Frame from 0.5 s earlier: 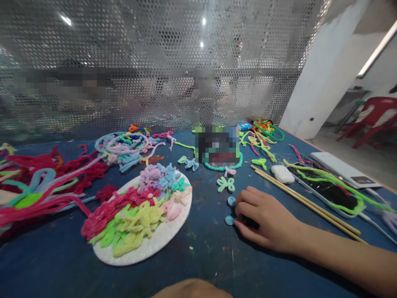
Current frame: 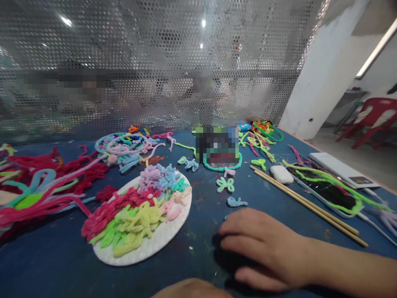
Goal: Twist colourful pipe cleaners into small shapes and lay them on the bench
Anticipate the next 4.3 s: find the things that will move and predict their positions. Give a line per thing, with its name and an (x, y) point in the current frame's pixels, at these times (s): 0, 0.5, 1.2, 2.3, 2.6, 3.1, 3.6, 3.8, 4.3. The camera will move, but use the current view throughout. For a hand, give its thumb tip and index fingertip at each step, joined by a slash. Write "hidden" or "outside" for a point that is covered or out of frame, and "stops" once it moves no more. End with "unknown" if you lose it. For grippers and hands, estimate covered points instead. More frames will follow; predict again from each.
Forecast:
light blue looped pipe cleaner shape: (236, 202) (236, 202) (238, 197) (241, 194) stops
right hand: (236, 280)/(219, 255) (236, 267)/(225, 245) (243, 196)/(250, 211) (250, 186)/(252, 196) (257, 165)/(260, 174) (218, 285)/(206, 225) (236, 220)/(244, 235) (248, 221)/(254, 223) (261, 237)/(259, 192)

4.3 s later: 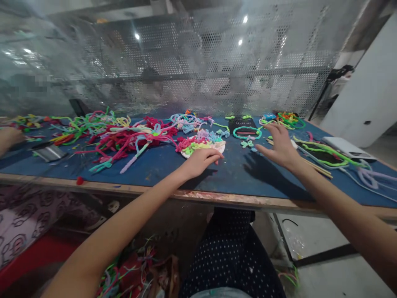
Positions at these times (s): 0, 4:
left hand: (221, 156)/(223, 162) (162, 242)/(162, 237)
right hand: (255, 146)/(259, 130) (219, 199)/(222, 215)

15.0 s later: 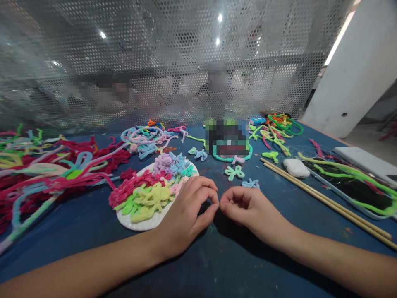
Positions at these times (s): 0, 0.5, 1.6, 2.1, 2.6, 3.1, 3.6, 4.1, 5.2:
left hand: (215, 203)/(216, 207) (200, 205)/(198, 214) (183, 204)/(184, 199) (186, 190)/(185, 187) (195, 181)/(195, 184) (177, 177)/(176, 176) (182, 191)/(179, 192) (183, 183)/(178, 189) (224, 189)/(221, 192)
right hand: (218, 208)/(222, 213) (218, 221)/(222, 232) (216, 273)/(218, 284) unknown

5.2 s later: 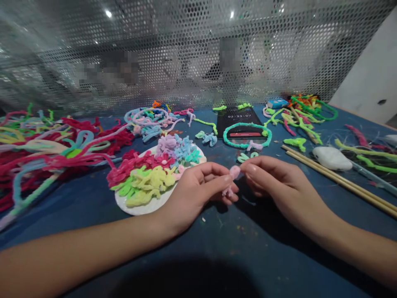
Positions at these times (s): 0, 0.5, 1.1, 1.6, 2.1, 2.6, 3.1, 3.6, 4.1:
pale pink pipe cleaner shape: (231, 180) (234, 182) (237, 184) (239, 186) stops
left hand: (239, 178)/(234, 181) (240, 181)/(233, 180) (243, 185)/(236, 181) (246, 188)/(239, 185) (245, 189)/(238, 186) (243, 192)/(238, 184) (244, 188)/(237, 185) (247, 189)/(235, 188) (249, 187)/(240, 186)
right hand: (244, 169)/(241, 181) (249, 183)/(251, 206) (247, 185)/(247, 204) (246, 190)/(258, 213) (248, 187)/(261, 212) (251, 185)/(251, 205) (248, 189)/(247, 209) (252, 186)/(250, 208) (252, 187)/(254, 210)

